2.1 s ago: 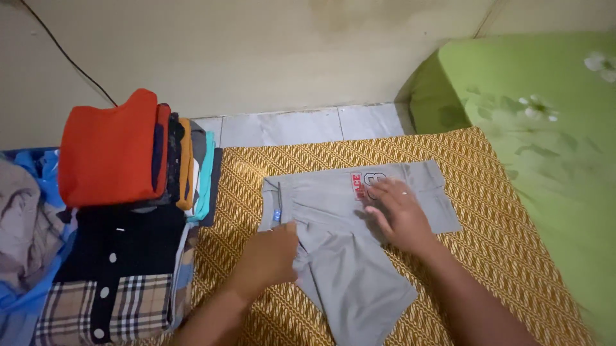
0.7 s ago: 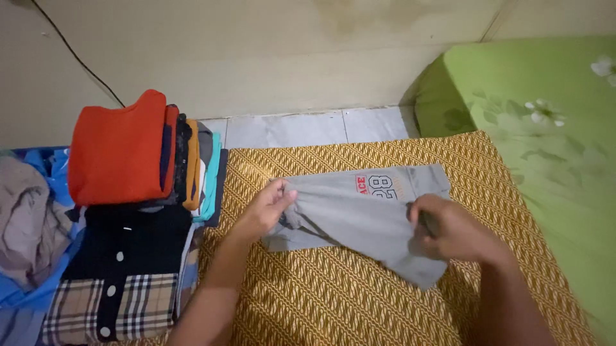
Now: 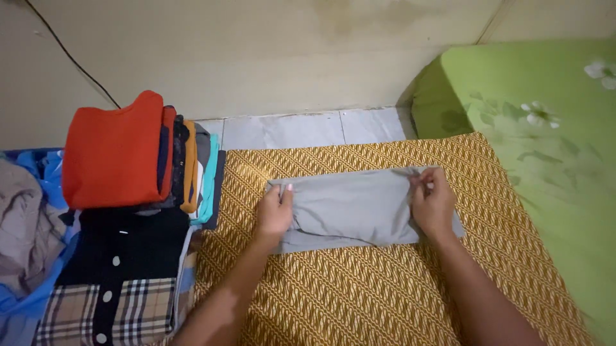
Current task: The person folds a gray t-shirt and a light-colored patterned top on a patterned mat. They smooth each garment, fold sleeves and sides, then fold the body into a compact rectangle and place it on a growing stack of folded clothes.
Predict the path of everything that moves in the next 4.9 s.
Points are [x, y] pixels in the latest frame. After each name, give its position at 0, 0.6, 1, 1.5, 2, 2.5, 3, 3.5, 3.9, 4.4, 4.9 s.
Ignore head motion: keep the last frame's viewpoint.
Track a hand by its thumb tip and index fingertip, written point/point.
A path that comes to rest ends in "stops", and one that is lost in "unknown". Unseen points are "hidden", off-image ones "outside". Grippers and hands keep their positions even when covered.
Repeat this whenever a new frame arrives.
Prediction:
gray t-shirt: [356, 208] [358, 205] [360, 204] [359, 206] [363, 208] [361, 206] [361, 207] [362, 208] [371, 205] [397, 198] [423, 196]
left hand: [293, 192]/[292, 202] [296, 190]/[277, 178] [347, 217]/[338, 190] [355, 229]/[338, 191] [367, 223]/[359, 193] [354, 223]/[340, 188] [297, 200]/[260, 186] [302, 208]/[278, 210] [322, 210]/[304, 200] [423, 196]/[381, 170] [422, 200]/[404, 175]
right hand: [417, 183]/[419, 179] [413, 189]/[414, 164] [404, 206]/[417, 190] [417, 224]/[419, 193] [365, 220]/[358, 189] [383, 206]/[384, 180] [389, 203]/[394, 178] [315, 227]/[333, 186] [333, 213]/[337, 182] [417, 165]/[397, 173] [429, 183]/[431, 188]

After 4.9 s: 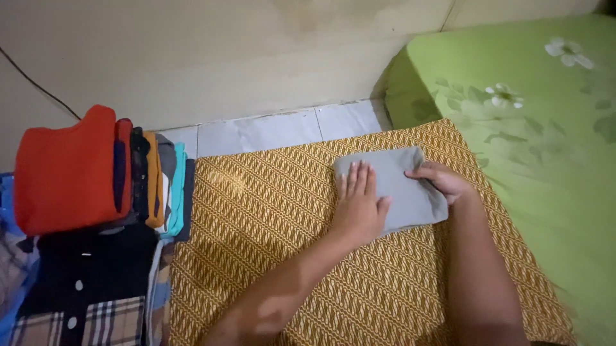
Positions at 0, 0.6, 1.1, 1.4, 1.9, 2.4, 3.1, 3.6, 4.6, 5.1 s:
gray t-shirt: [393, 189] [386, 191] [384, 198] [382, 196] [380, 200] [375, 207] [289, 223] [78, 178] [97, 165] [83, 168]
left hand: [389, 194]/[372, 170] [402, 226]/[372, 175] [366, 189]/[348, 162] [352, 181]/[341, 163] [359, 186]/[347, 174] [360, 199]/[362, 197] [258, 216]/[271, 213] [42, 196]/[71, 176] [47, 200]/[55, 208] [34, 161]/[4, 157]
right hand: [398, 176]/[401, 181] [395, 161]/[399, 147] [381, 166]/[385, 154] [396, 164]/[413, 159] [395, 168]/[415, 181] [399, 164]/[402, 174] [338, 194]/[332, 207] [151, 135]/[156, 137] [150, 140]/[155, 122] [127, 141]/[150, 107]

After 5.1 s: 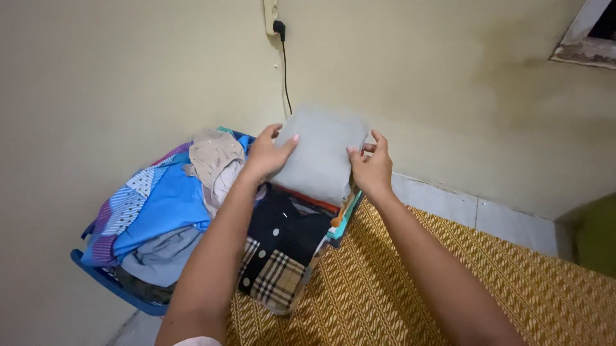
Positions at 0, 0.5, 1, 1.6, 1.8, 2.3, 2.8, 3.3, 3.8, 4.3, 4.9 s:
gray t-shirt: [320, 154] [332, 154] [326, 160] [320, 155] [318, 156] [310, 155] stops
beige patterned sleeveless top: [216, 168] [216, 168] [216, 168] [216, 168] [216, 168] [216, 168] [217, 160] [225, 145] [323, 187] [358, 198] [379, 283]
beige patterned shorts: [228, 181] [228, 181] [228, 181] [228, 181] [228, 181] [228, 181] [230, 179] [229, 160] [300, 166] [429, 191] [361, 288]
left hand: [297, 137]/[280, 127] [318, 146]/[302, 138] [303, 148]/[294, 151] [295, 154]/[284, 151] [287, 163]/[275, 156] [222, 197]/[205, 185] [223, 183]/[210, 177] [205, 128]/[197, 110] [337, 205]/[335, 160] [427, 282]/[457, 265] [392, 245]/[403, 236]
right hand: [351, 149]/[375, 133] [311, 158]/[325, 135] [310, 162]/[321, 139] [310, 176]/[313, 157] [307, 186]/[315, 155] [323, 212]/[330, 194] [335, 209]/[342, 193] [321, 208]/[324, 190] [316, 214]/[338, 167] [361, 226]/[371, 200] [394, 267]/[396, 250]

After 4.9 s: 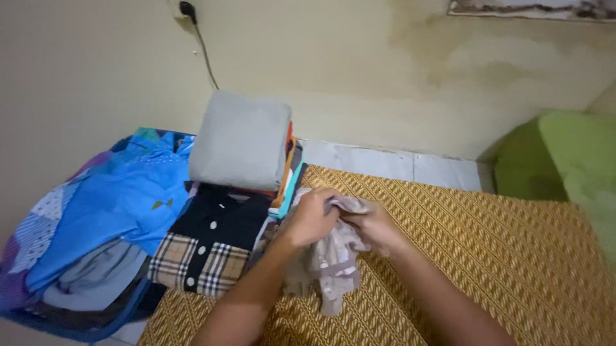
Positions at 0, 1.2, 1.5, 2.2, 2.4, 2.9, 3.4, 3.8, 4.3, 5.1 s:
beige patterned sleeveless top: [335, 248] [392, 239] [407, 223] [424, 233] [422, 240] [434, 267] [434, 283] [441, 279] [442, 240] [433, 246]
beige patterned shorts: [300, 258] [342, 225] stops
left hand: [336, 211]/[344, 200] [345, 192]/[344, 186] [344, 180]/[340, 173] [336, 236]/[335, 243] [327, 242]/[334, 256] [336, 234]/[336, 236] [384, 254]/[380, 227] [363, 255]/[354, 251] [351, 188]/[351, 176] [416, 247]/[402, 215]
right hand: [340, 231]/[340, 214] [466, 271]/[461, 264] [492, 237]/[491, 233] [531, 310]/[521, 305] [517, 328]/[506, 325] [609, 308]/[608, 313] [505, 254]/[494, 259] [487, 251]/[482, 243] [517, 194]/[538, 179] [447, 236]/[456, 214]

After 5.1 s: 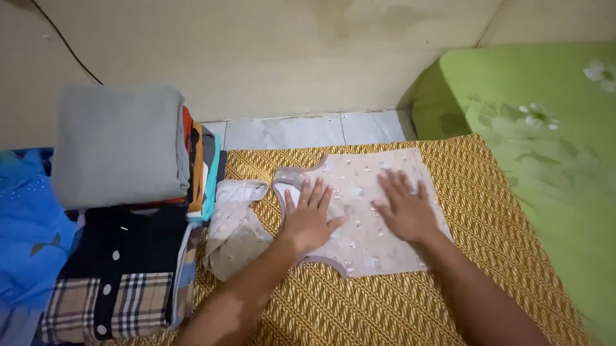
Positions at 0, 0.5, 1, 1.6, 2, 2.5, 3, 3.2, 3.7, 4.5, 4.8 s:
beige patterned sleeveless top: [362, 211] [363, 215] [367, 212] [367, 212] [367, 212] [366, 210] [362, 200] [359, 195] stops
left hand: [346, 217]/[329, 188] [333, 167]/[324, 157] [363, 204]/[353, 180] [339, 239]/[326, 211] [339, 270]/[344, 241] [339, 263]/[347, 248] [297, 238]/[319, 231] [285, 236]/[297, 225] [286, 225]/[281, 222] [334, 243]/[329, 208] [353, 262]/[334, 224]
right hand: [372, 199]/[378, 175] [416, 196]/[419, 180] [361, 214]/[355, 191] [362, 228]/[368, 195] [354, 293]/[343, 226] [353, 265]/[341, 242] [408, 236]/[390, 224] [424, 230]/[409, 218] [433, 198]/[441, 175] [387, 214]/[388, 189] [349, 254]/[356, 212]

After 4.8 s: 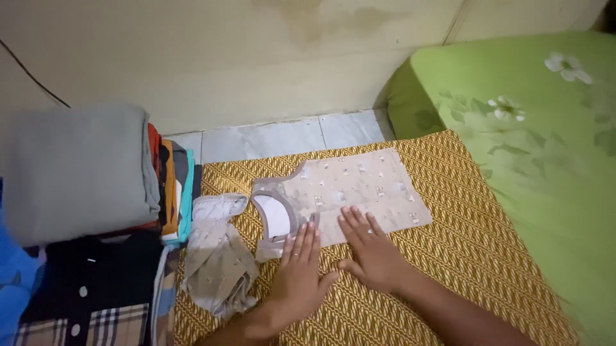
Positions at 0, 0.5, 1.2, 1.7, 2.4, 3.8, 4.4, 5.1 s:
left hand: [340, 268]/[318, 230] [317, 260]/[283, 225] [265, 190]/[257, 175] [260, 190]/[260, 184] [254, 196]/[260, 194] [304, 205]/[308, 188] [336, 216]/[313, 188] [298, 219]/[285, 191]
right hand: [335, 260]/[339, 217] [375, 236]/[384, 199] [384, 167]/[388, 150] [388, 158]/[389, 154] [415, 189]/[408, 183] [356, 187]/[353, 179] [349, 201]/[360, 175] [358, 203]/[370, 175]

